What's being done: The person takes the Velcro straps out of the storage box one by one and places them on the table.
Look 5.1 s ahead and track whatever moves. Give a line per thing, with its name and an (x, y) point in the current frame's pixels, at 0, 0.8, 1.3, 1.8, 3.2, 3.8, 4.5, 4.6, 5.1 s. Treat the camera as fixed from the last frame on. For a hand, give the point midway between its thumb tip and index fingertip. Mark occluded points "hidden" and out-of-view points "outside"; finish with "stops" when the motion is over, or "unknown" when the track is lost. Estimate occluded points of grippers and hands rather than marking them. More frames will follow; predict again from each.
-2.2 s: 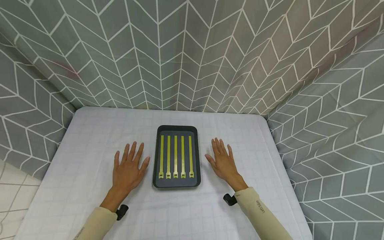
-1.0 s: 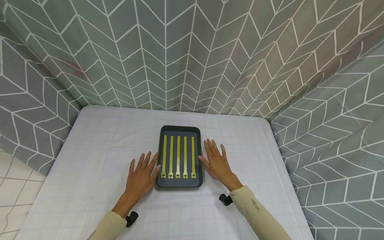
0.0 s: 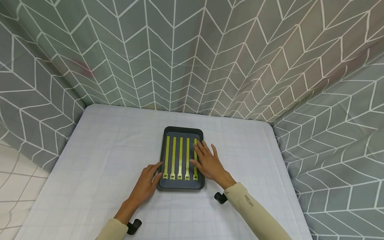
yellow Velcro strap: (167, 157) (167, 157) (167, 157) (166, 158) (164, 159) (173, 149) (194, 135) (198, 134) (214, 137)
right hand: (191, 153) (173, 160) (165, 158) (163, 160) (163, 156) (172, 149) (193, 136) (196, 136) (211, 135)

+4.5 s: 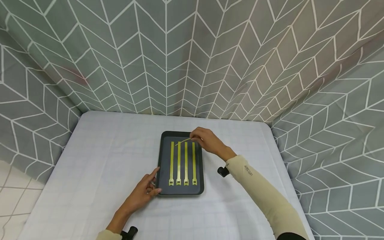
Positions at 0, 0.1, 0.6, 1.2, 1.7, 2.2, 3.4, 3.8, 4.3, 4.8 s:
yellow Velcro strap: (191, 139) (195, 137) (212, 141) (223, 147) (232, 155) (235, 160) (235, 161) (226, 158) stops
right hand: (190, 140) (193, 139) (208, 139) (220, 143) (229, 152) (232, 157) (233, 159) (234, 157) (225, 151) (212, 147)

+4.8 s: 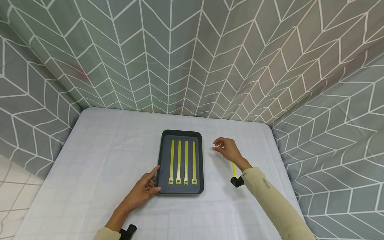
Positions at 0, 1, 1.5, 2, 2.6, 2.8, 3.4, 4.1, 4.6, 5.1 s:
yellow Velcro strap: (172, 162) (172, 162) (172, 162) (172, 162) (171, 162) (171, 162) (171, 162) (168, 159) (174, 148) (187, 142)
right hand: (212, 147) (184, 151) (174, 158) (167, 165) (167, 167) (167, 167) (168, 167) (166, 161) (170, 151) (185, 143)

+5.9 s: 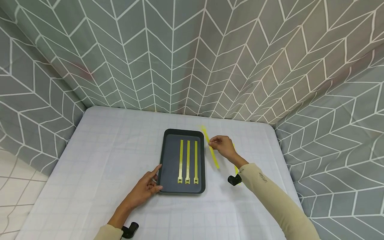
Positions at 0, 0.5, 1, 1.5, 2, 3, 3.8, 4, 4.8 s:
yellow Velcro strap: (211, 146) (219, 154) (225, 160) (229, 162) (230, 161) (220, 159) stops
right hand: (208, 143) (217, 151) (224, 156) (227, 158) (228, 160) (226, 155) (213, 149) (205, 150) (185, 159)

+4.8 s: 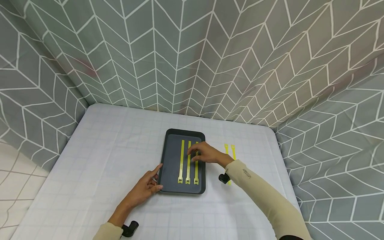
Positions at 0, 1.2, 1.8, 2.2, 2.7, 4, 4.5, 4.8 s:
yellow Velcro strap: (182, 161) (182, 161) (181, 162) (181, 161) (180, 161) (181, 152) (189, 146) (196, 143)
right hand: (187, 159) (177, 165) (179, 167) (179, 167) (178, 166) (179, 154) (184, 147) (191, 143)

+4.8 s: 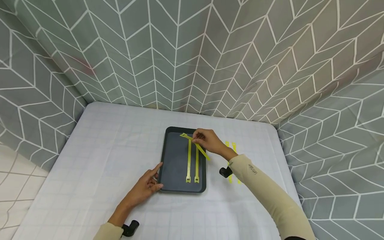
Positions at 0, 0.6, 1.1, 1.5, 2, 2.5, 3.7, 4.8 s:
yellow Velcro strap: (196, 142) (206, 144) (211, 149) (217, 154) (220, 159) (222, 159) stops
right hand: (191, 141) (204, 141) (209, 145) (215, 151) (220, 155) (222, 156) (223, 157) (214, 147)

